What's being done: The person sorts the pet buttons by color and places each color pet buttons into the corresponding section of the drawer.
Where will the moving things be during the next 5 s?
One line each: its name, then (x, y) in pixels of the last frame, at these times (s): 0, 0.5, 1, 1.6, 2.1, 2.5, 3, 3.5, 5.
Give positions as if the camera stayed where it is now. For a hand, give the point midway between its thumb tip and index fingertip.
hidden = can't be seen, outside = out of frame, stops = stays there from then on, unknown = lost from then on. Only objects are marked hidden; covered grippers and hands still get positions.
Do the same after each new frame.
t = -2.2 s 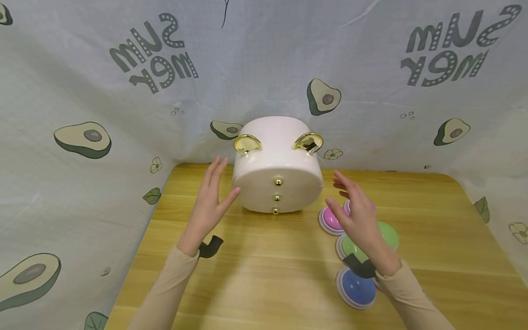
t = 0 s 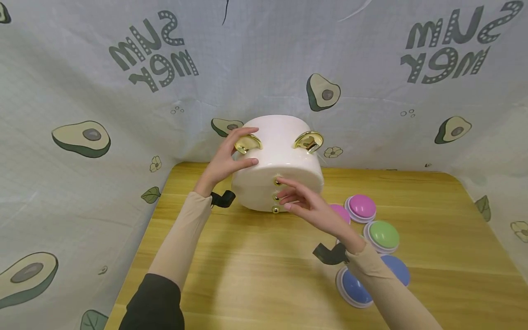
white drawer with gold knob: (278, 177) (278, 177) (277, 171) (277, 171) (279, 179) (280, 184) (283, 188) (284, 189) (282, 204)
right hand: (290, 193) (284, 188) (282, 183) (281, 179) (286, 190) (286, 199) (291, 210) (293, 217) (293, 250)

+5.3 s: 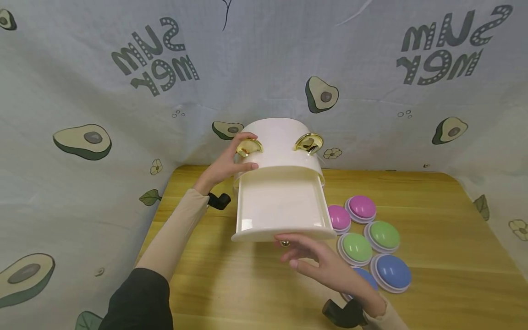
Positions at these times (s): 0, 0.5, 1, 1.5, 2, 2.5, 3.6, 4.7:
right hand: (293, 252) (290, 251) (294, 255) (293, 256) (289, 249) (294, 247) (370, 242) (378, 266)

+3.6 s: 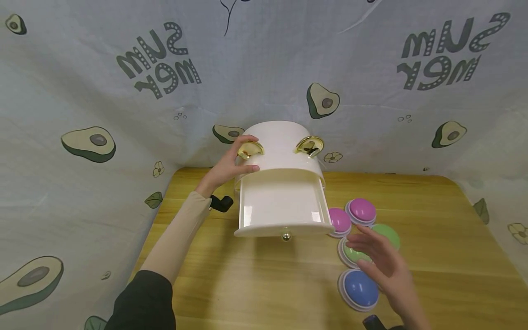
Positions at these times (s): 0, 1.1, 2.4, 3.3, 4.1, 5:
blue pet button: (359, 290) (359, 290) (360, 288) (359, 284) (369, 257) (355, 226)
right hand: (370, 246) (379, 270) (371, 287) (372, 284) (381, 257) (368, 225)

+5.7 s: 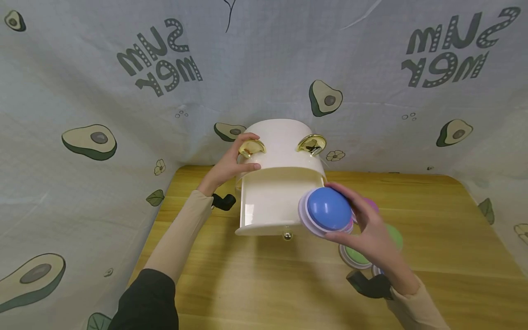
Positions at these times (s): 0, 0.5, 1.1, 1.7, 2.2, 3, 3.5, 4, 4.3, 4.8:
blue pet button: (327, 211) (302, 201) (275, 194) (264, 192) (262, 197) (264, 207) stops
right hand: (338, 210) (314, 200) (282, 191) (271, 190) (269, 194) (269, 195) (272, 192) (296, 184) (314, 183) (356, 193)

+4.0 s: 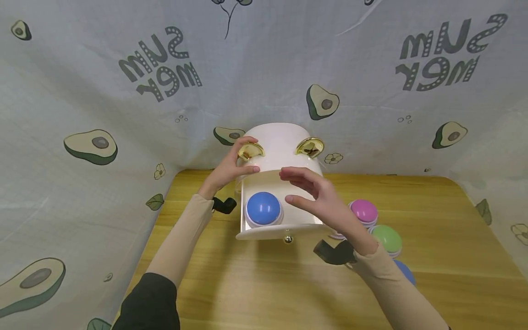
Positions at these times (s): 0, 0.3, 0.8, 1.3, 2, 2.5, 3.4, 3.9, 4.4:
right hand: (294, 186) (312, 185) (353, 194) (380, 202) (408, 220) (418, 232) (423, 254) (419, 262) (414, 267)

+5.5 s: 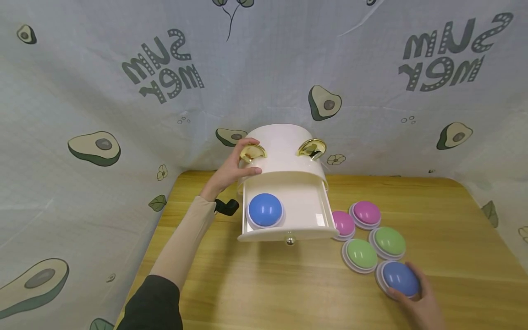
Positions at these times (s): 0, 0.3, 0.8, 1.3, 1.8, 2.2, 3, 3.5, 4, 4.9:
blue pet button: (399, 280) (399, 279) (403, 281) (409, 270) (408, 255) (399, 241) (362, 209) (326, 186) (326, 193) (306, 190)
left hand: (268, 156) (268, 156) (268, 156) (268, 156) (267, 157) (268, 156) (266, 150) (264, 142) (267, 152) (267, 152)
right hand: (415, 276) (415, 275) (418, 277) (424, 267) (423, 254) (415, 239) (377, 208) (341, 187) (337, 190) (316, 188)

